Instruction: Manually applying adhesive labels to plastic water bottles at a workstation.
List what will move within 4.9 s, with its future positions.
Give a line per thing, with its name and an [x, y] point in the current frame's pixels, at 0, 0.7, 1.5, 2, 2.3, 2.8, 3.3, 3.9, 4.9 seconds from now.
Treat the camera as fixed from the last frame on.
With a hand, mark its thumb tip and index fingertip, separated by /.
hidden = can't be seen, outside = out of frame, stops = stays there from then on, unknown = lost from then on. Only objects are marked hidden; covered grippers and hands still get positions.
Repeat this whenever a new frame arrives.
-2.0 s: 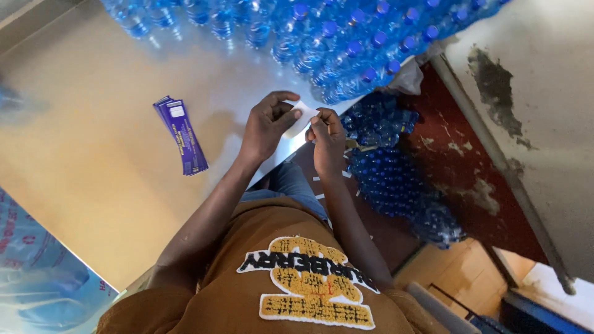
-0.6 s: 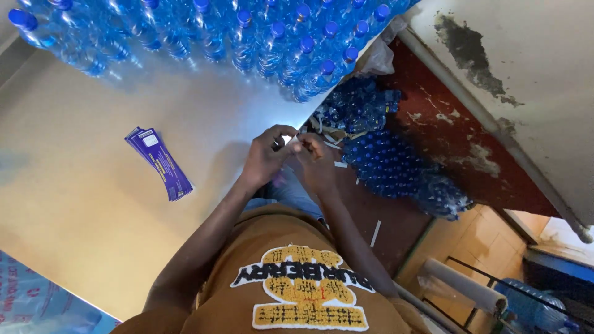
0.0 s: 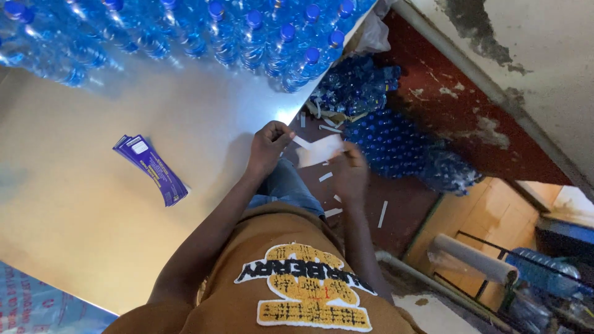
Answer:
purple bottle label: [321, 150] [432, 114] [224, 134] [233, 157] [239, 156] [236, 158] [237, 158] [237, 158] [234, 154]
clear blue water bottle: [296, 72] [305, 71] [234, 122] [231, 118] stops
left hand: [291, 134]/[289, 135] [314, 82]/[293, 60] [251, 153]/[227, 131] [228, 147]/[221, 148] [225, 145]/[223, 151] [225, 146]/[219, 150] [226, 141]/[222, 149] stops
right hand: [340, 151]/[346, 146] [420, 149]/[424, 141] [263, 133]/[264, 133] [259, 152]/[261, 154] [262, 153]/[261, 155] [259, 150]/[263, 151] [261, 151]/[264, 152] [262, 151]/[264, 154] [258, 147]/[258, 149]

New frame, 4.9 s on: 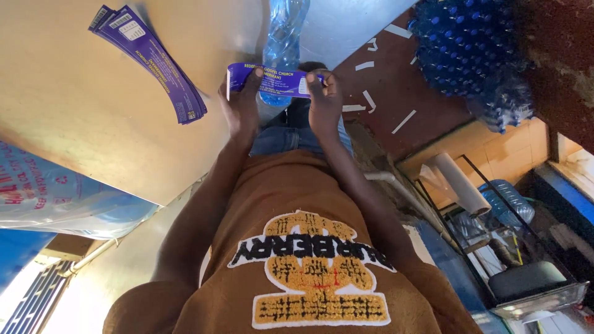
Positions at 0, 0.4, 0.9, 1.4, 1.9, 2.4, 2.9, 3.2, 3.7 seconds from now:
purple bottle label: [276, 82] [276, 79] [263, 77] [250, 78] [254, 79] [241, 97] [265, 145] [278, 166] [294, 192]
clear blue water bottle: [284, 42] [283, 41] [277, 46] [266, 48] [276, 39] [278, 66] [297, 130] [310, 162] [307, 179]
left hand: [267, 65]/[260, 70] [276, 84]/[253, 67] [269, 88]/[265, 65] [247, 90]/[252, 69] [268, 90]/[257, 81] [263, 101]/[246, 76] [296, 156]/[256, 133] [286, 177]/[260, 156] [291, 189]/[281, 146]
right hand: [311, 74]/[309, 74] [292, 86]/[307, 66] [296, 77]/[296, 61] [286, 75]/[279, 59] [263, 20]/[279, 1] [306, 31]/[271, 27] [401, 64]/[308, 57] [427, 85]/[331, 81] [397, 128]/[325, 90]

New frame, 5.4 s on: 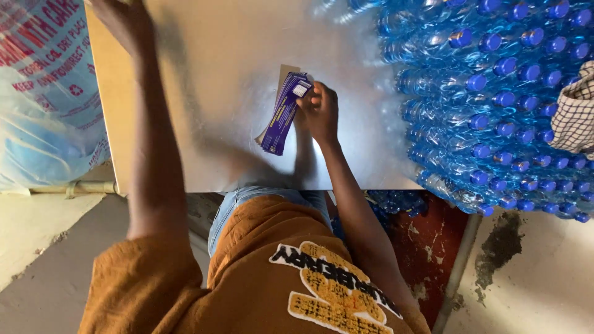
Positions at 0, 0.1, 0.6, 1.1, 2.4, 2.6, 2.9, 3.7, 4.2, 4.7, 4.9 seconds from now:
purple bottle label: hidden hidden [305, 108] [383, 138] [428, 252] [430, 247] [419, 221] [398, 226] [403, 229] [365, 192] [348, 168]
clear blue water bottle: hidden hidden hidden hidden hidden hidden hidden [420, 100] [424, 104] [361, 139] [354, 146]
curled white backing strip: hidden hidden hidden hidden outside outside outside [405, 116] [359, 208] hidden hidden
right hand: [299, 101]/[313, 85] [296, 91]/[307, 85] [330, 106]/[325, 100] [393, 146]/[387, 144] [433, 257]/[431, 253] [436, 252]/[435, 239] [423, 234]/[426, 231] [392, 243]/[395, 242] [416, 254]/[417, 253] [389, 210]/[385, 205] [370, 187]/[368, 185]

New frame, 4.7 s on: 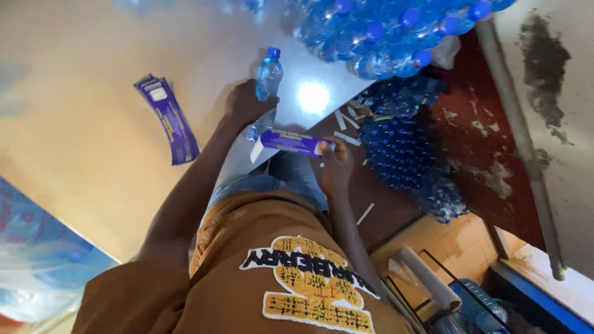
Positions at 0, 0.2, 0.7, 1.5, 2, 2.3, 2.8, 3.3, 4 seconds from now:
purple bottle label: [289, 142] [261, 131] [254, 137] [257, 137] [256, 135] [256, 136] [238, 137] [231, 137] [227, 132]
clear blue water bottle: [266, 91] [257, 105] [257, 100] [257, 100] [257, 100] [257, 100] [241, 109] [237, 109] [246, 93]
left hand: [285, 98]/[260, 92] [270, 121]/[254, 111] [243, 130]/[239, 135] [246, 123]/[243, 126] [246, 125]/[243, 126] [245, 124]/[243, 125] [230, 131]/[236, 131] [227, 133]/[230, 134] [243, 129]/[224, 116]
right hand: [321, 142]/[322, 138] [293, 133]/[296, 130] [280, 134]/[286, 130] [287, 134]/[292, 133] [286, 131]/[291, 132] [280, 130]/[285, 130] [261, 123]/[258, 121] [253, 138]/[249, 113] [289, 75]/[246, 65]

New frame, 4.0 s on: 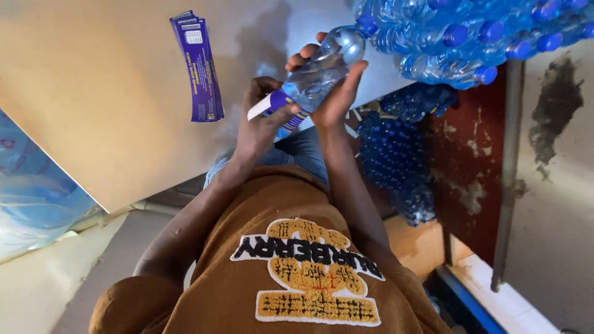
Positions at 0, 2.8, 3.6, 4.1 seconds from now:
stack of purple labels: [200, 68] [206, 69] [195, 71] [184, 79]
purple bottle label: hidden hidden [201, 57] [200, 69]
right hand: [363, 63]/[318, 39] [202, 32]/[214, 19] [205, 28]/[203, 19] [211, 30]/[211, 33]

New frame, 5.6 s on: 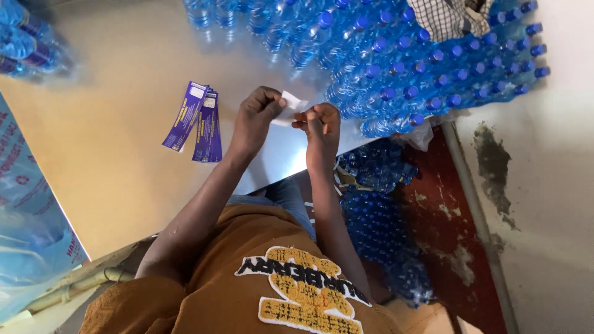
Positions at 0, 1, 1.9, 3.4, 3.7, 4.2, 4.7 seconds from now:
purple bottle label: [291, 108] [318, 158] [471, 215] [284, 157] [281, 155] [278, 155] [275, 154]
clear blue water bottle: hidden hidden [344, 92] [290, 126] [290, 126] [290, 126] [286, 129]
left hand: [286, 102]/[287, 104] [335, 142]/[334, 132] [337, 113]/[331, 85] [277, 140]/[275, 146] [275, 139]/[273, 146] [275, 138]/[272, 145] [270, 139]/[270, 144]
right hand: [309, 113]/[313, 106] [333, 149]/[336, 142] [477, 240]/[478, 238] [299, 159]/[304, 161] [297, 156]/[302, 159] [296, 160]/[300, 161] [292, 156]/[291, 155]

